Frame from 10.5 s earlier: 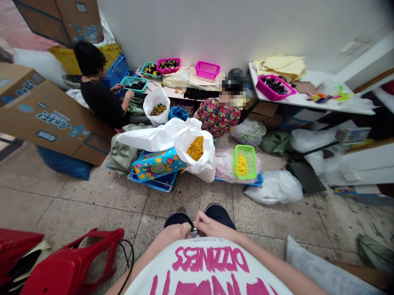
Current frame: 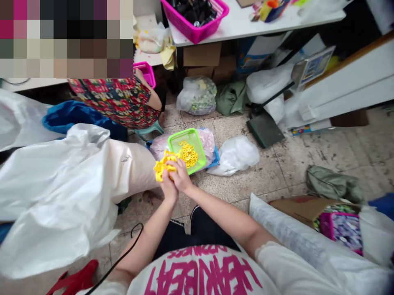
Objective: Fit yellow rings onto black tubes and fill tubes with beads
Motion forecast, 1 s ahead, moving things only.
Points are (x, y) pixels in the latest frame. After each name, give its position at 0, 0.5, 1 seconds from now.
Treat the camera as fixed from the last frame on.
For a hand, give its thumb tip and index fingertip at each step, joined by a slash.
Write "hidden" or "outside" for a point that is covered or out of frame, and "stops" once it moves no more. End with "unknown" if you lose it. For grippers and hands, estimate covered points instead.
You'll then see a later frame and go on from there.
handful of yellow rings: (165, 166) (186, 156) hidden
right hand: (170, 173)/(164, 166) (191, 152)/(190, 149) (187, 152)/(184, 153)

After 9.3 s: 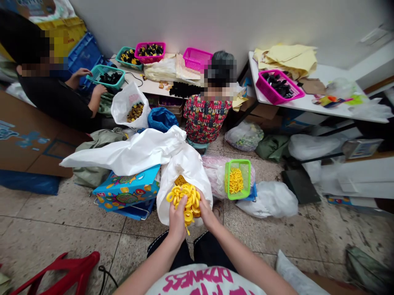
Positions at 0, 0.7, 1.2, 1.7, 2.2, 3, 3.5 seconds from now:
handful of yellow rings: (185, 202) (218, 204) (267, 172) (242, 174) hidden hidden hidden
left hand: (185, 195)/(181, 191) (223, 198)/(204, 186) (272, 164)/(268, 165) unknown
right hand: (196, 198)/(192, 187) (238, 201)/(220, 182) (274, 172)/(267, 168) (248, 168)/(244, 168) (248, 169)/(248, 171) (248, 170)/(248, 171) (255, 181)/(253, 181)

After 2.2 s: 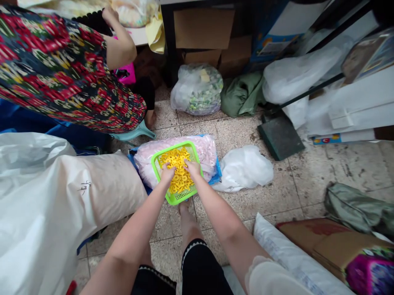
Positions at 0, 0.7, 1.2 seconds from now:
left hand: (176, 166)/(170, 162) (185, 168)/(183, 163) (173, 171)/(171, 161)
right hand: (185, 158)/(185, 161) (183, 162)/(183, 162) (200, 171)/(199, 171)

